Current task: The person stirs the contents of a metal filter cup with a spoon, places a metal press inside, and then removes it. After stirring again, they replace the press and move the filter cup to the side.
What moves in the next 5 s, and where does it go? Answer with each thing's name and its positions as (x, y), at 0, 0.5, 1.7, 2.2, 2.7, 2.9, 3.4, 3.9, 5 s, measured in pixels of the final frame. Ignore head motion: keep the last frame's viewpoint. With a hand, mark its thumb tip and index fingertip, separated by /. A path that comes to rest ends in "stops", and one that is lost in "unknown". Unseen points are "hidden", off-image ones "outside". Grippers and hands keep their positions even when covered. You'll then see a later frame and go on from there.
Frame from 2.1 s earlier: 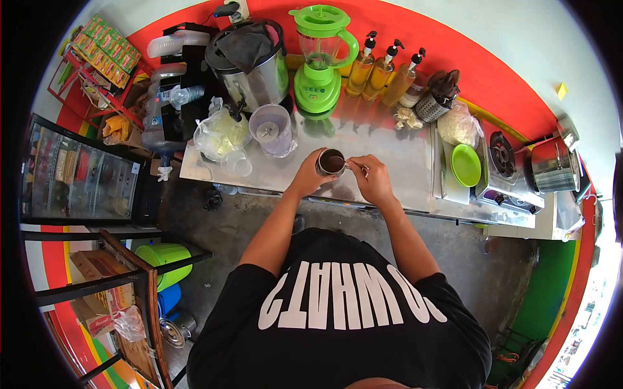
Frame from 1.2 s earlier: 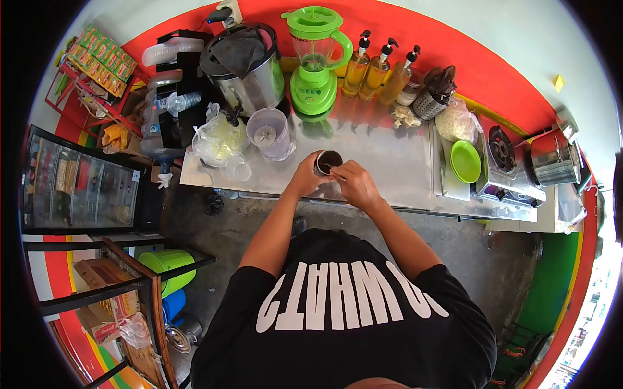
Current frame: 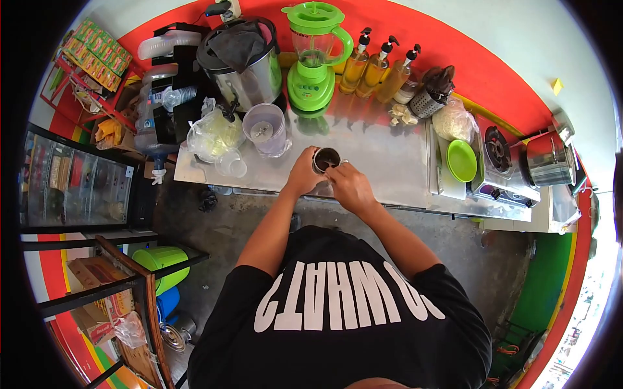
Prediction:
metal spoon: (329, 167) (344, 159) (344, 160) (337, 159) (345, 160) (346, 160) (346, 158) (334, 160) (342, 160)
right hand: (331, 180)/(329, 175) (342, 155)/(340, 157) (343, 157)/(340, 155) (338, 159)/(337, 156) (346, 156)/(344, 162) (342, 156)/(342, 160) (346, 154)/(344, 158) (339, 166)/(334, 162) (339, 155)/(339, 158)

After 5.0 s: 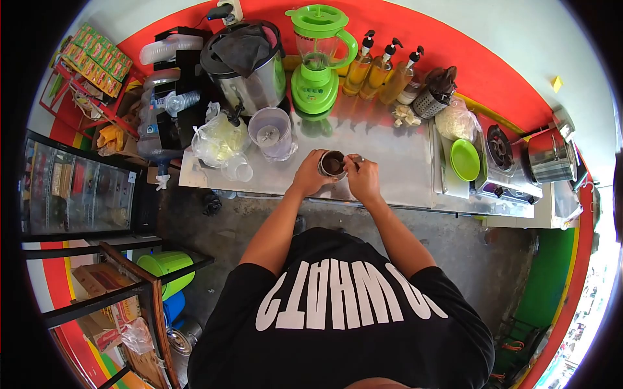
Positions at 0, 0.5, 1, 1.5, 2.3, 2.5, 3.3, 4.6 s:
right hand: (346, 158)/(346, 161) (355, 155)/(351, 160) (348, 158)/(347, 156) (344, 171)/(342, 165) (350, 184)/(343, 176) (346, 183)/(340, 175) (345, 172)/(342, 166) (344, 170)/(343, 166)

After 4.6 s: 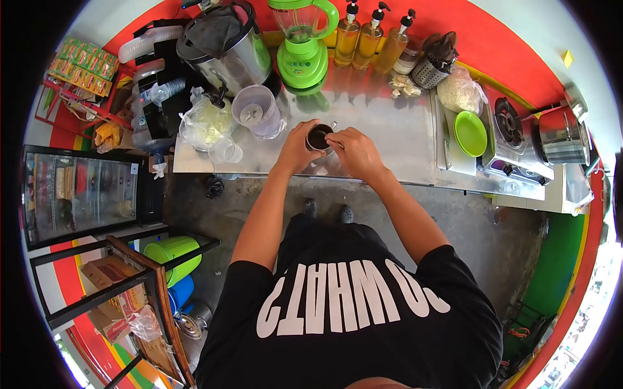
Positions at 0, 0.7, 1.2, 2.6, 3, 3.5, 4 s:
right hand: (331, 145)/(330, 141) (328, 145)/(327, 139) (334, 138)/(334, 140) (337, 133)/(336, 136) (335, 131)/(335, 135) (339, 130)/(338, 134) (335, 127)/(333, 132)

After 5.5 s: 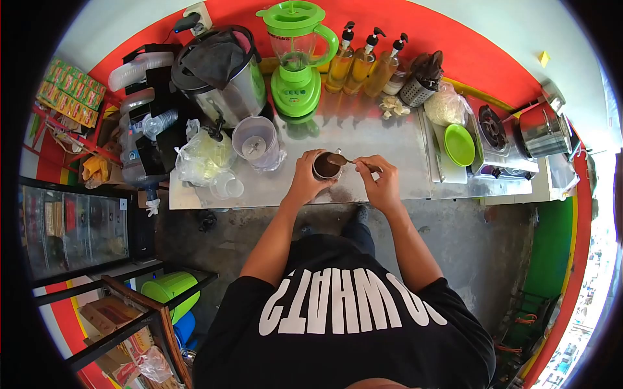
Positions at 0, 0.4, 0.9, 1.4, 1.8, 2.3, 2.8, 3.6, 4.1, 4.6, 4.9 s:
metal coffee filter cup on a glass: (326, 167) (326, 166) (326, 168) (326, 168) (325, 168) (328, 166) (342, 163) (338, 150) (340, 152) (344, 148) (354, 120)
metal spoon: (349, 162) (330, 141) (270, 120) (265, 127) (266, 126) (271, 127) stops
left hand: (335, 182)/(325, 151) (327, 184)/(308, 147) (280, 173)/(270, 163) (304, 182)/(288, 160) (328, 192)/(308, 153) (337, 185)/(325, 156) (347, 186)/(342, 153) (342, 175)/(340, 137) (339, 181)/(337, 144) (343, 180)/(340, 143) (352, 157)/(349, 111)
right hand: (358, 164)/(355, 161) (359, 131)/(345, 134) (292, 109)/(279, 113) (283, 128)/(277, 124) (286, 132)/(289, 118) (338, 179)/(327, 148) (342, 178)/(345, 145) (336, 170)/(338, 126) (339, 171)/(342, 129) (340, 166)/(348, 124) (351, 130)/(357, 92)

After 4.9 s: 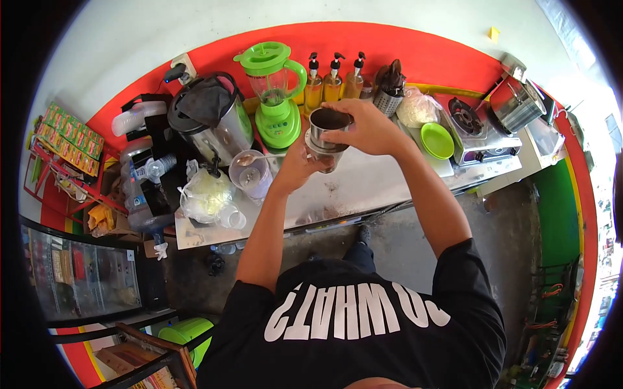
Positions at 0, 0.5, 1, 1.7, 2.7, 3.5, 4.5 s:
metal coffee filter cup on a glass: (328, 131) (334, 70) (355, 51) (358, 57) (374, 79) (365, 119) (329, 187)
left hand: (334, 164)/(324, 127) (327, 103)/(333, 76) (347, 92)/(353, 62) (350, 102)/(350, 66) (368, 123)/(365, 81) (364, 159)/(355, 111) (335, 206)/(325, 175)
right hand: (326, 138)/(326, 108) (328, 64)/(334, 35) (348, 50)/(352, 24) (354, 68)/(351, 31) (376, 95)/(375, 42) (368, 144)/(370, 106) (333, 201)/(332, 169)

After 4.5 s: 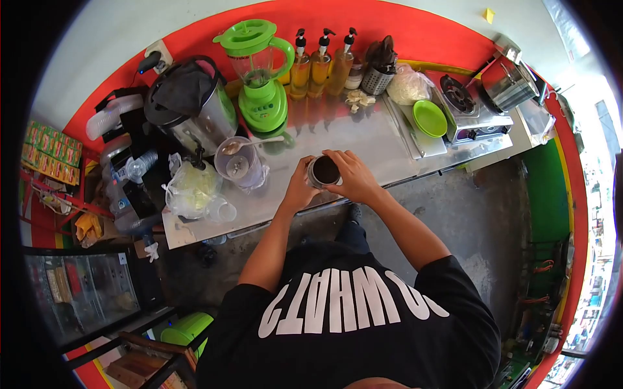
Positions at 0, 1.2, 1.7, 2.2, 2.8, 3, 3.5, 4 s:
metal coffee filter cup on a glass: (324, 172) (364, 157) (381, 149) hidden hidden hidden (374, 149) (374, 149)
black cloth: (181, 90) (181, 90) (181, 90) (181, 90) (179, 92) (185, 89) (334, 108) (327, 149)
left hand: (329, 190)/(317, 158) (364, 180)/(359, 150) (371, 174)/(362, 145) (318, 173)/(313, 152) (197, 154)/(186, 133) (209, 156)/(201, 135) (299, 174)/(304, 155) (275, 202)/(274, 184)
right hand: (329, 186)/(326, 152) (363, 174)/(367, 143) (375, 168)/(377, 138) (362, 151)/(350, 134) (180, 120)/(165, 78) (190, 107)/(182, 90) (337, 107)/(332, 114) (309, 151)/(321, 133)

